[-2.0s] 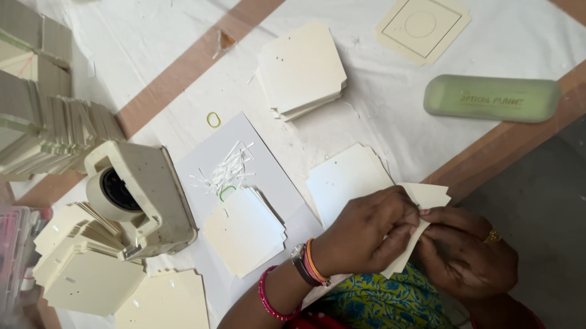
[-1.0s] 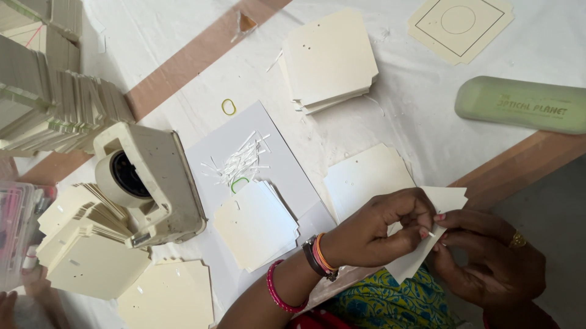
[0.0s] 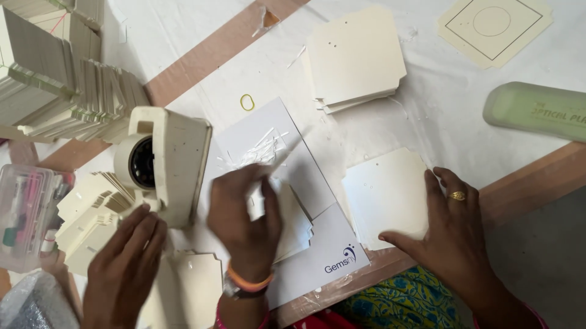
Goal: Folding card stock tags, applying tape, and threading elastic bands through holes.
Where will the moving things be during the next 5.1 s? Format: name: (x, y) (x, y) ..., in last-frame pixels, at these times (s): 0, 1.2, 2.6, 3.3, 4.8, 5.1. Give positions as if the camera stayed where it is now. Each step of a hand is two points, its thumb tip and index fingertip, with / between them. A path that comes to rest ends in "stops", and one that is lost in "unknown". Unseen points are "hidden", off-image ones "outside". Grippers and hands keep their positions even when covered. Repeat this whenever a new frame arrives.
cream notched card tag: (284, 157) (452, 109) stops
left hand: (266, 178)/(257, 160) (373, 229)/(346, 152) (277, 132)/(269, 131) (265, 129)/(262, 129) (450, 277)/(454, 273) (436, 254)/(440, 243)
right hand: (387, 238)/(433, 173) (399, 227)/(437, 181) (430, 205)/(454, 175) (456, 199)/(468, 175) (457, 247)/(442, 241) (443, 249)/(430, 245)

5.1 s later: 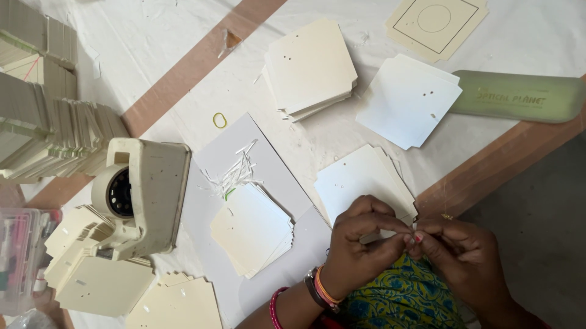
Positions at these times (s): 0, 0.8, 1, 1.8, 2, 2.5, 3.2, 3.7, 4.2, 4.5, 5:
cream notched card tag: (364, 183) (364, 183) (364, 183) (364, 183) (364, 183) (367, 196) (371, 195) (366, 183) (380, 207) (408, 213) (416, 210)
short white elastic band: (414, 228) (411, 233) (413, 232) (411, 227) (411, 228) (414, 231) hidden hidden hidden (414, 211) (420, 213)
left hand: (406, 242)/(409, 231) (407, 238)/(408, 224) (407, 238)/(412, 227) (400, 230)/(406, 226) (401, 232)/(408, 227) (360, 210)/(335, 163) (328, 207)/(320, 192) (315, 195)/(326, 192) (353, 205)/(328, 148) (382, 216)/(391, 203) (391, 234)/(396, 206)
right hand: (421, 237)/(410, 235) (415, 245)/(408, 235) (412, 243)/(409, 232) (419, 235)/(422, 223) (421, 232)/(422, 222) (409, 230)/(409, 223) (450, 215)/(453, 210) (403, 247)/(398, 240) (394, 239)/(393, 235) (409, 214)/(413, 208) (417, 212)/(425, 207)

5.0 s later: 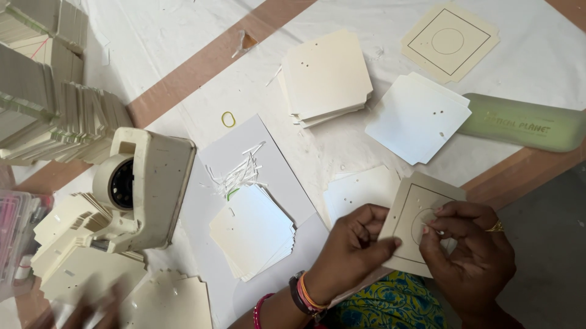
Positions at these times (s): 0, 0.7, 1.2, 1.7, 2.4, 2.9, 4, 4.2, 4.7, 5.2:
cream notched card tag: (423, 225) (420, 228) (430, 223) (412, 251) (407, 255) (406, 256) (430, 140) (405, 132) (399, 134) (399, 134)
short white elastic band: (428, 228) (432, 239) (433, 243) (436, 249) (421, 264) (413, 261) (457, 144) (434, 138) (430, 140) (430, 140)
left hand: (398, 246)/(404, 219) (408, 249)/(418, 223) (409, 255)/(419, 224) (407, 268)/(419, 226) (406, 263)/(401, 263) (397, 256)/(394, 255) (342, 192)/(332, 168) (319, 188)/(310, 167) (263, 176)/(255, 166) (249, 164)/(248, 164)
right hand: (425, 227)/(434, 223) (421, 234)/(430, 228) (421, 238)/(432, 233) (419, 243)/(431, 239) (409, 265)/(421, 260) (410, 264)/(423, 252) (466, 165)/(487, 140) (439, 152)/(451, 125) (411, 236)/(416, 223) (417, 231)/(421, 227)

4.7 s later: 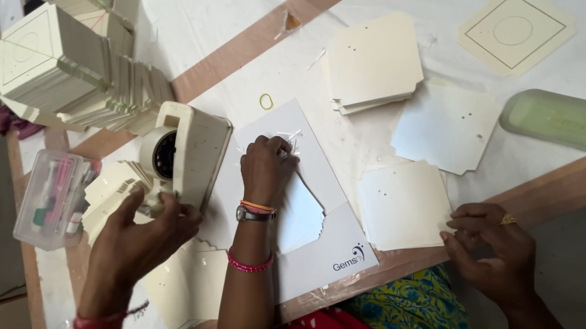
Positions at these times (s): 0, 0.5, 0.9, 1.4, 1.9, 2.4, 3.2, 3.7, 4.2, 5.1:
cream notched card tag: (405, 205) (405, 205) (405, 205) (405, 205) (405, 205) (405, 205) (405, 205) (405, 205) (405, 205) (379, 222)
short white elastic band: hidden hidden hidden (442, 223) (435, 246) (434, 260) (436, 241) (431, 227) (441, 234) (428, 220)
left hand: (294, 160)/(287, 150) (282, 147)/(281, 146) (389, 198)/(397, 198) (424, 232)/(431, 220) (427, 240)/(431, 226) (431, 256)/(442, 244) (426, 237)/(428, 230) (418, 226)/(420, 221) (392, 248)/(369, 164) (383, 243)/(355, 180)
right hand: (445, 237)/(453, 225) (453, 233)/(458, 229) (432, 232)/(425, 216) (462, 218)/(452, 215) (448, 238)/(439, 250) (443, 252)/(426, 254) (447, 243)/(432, 240) (439, 234)/(436, 227) (435, 232)/(434, 224) (434, 220)/(430, 221)

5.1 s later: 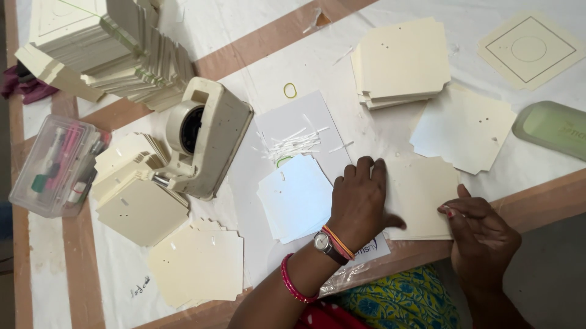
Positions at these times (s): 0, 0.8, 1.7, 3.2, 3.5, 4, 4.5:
cream notched card tag: (417, 198) (413, 213) (272, 236) (277, 245) (286, 252) (291, 255) (301, 264)
left hand: (401, 229)/(380, 166) (400, 212)/(384, 164) (297, 241)/(250, 202) (299, 238)/(257, 211) (309, 246)/(272, 220) (307, 255)/(287, 234) (303, 258)/(302, 252)
right hand: (453, 209)/(449, 209) (445, 202)/(440, 205) (344, 234)/(339, 237) (335, 253)/(331, 250) (343, 259)/(340, 258) (337, 273)/(337, 272) (326, 285)/(327, 282)

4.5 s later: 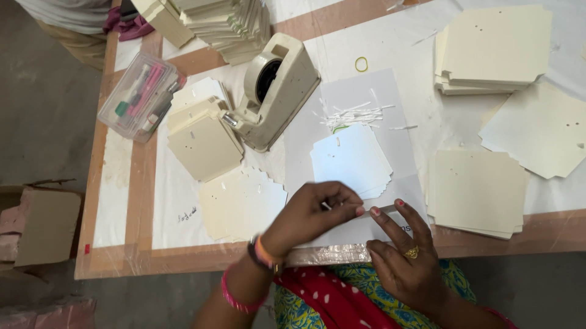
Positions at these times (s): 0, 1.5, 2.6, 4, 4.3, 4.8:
cream notched card tag: (368, 208) (357, 227) (369, 240) (370, 226) (369, 226) (369, 231)
cream notched card tag with gold border: hidden (360, 196) (322, 161) stops
short white elastic band: hidden hidden (375, 226) (393, 231) (375, 230) (373, 224)
left hand: (359, 214)/(356, 210) (344, 187)/(345, 183) (355, 242)/(363, 220) (363, 235)/(367, 230) (363, 236)/(365, 232) (364, 230)/(371, 223)
right hand: (370, 250)/(372, 247) (381, 258)/(381, 255) (374, 225)/(380, 224) (375, 235)/(380, 233) (377, 238)/(380, 235) (373, 229)/(377, 225)

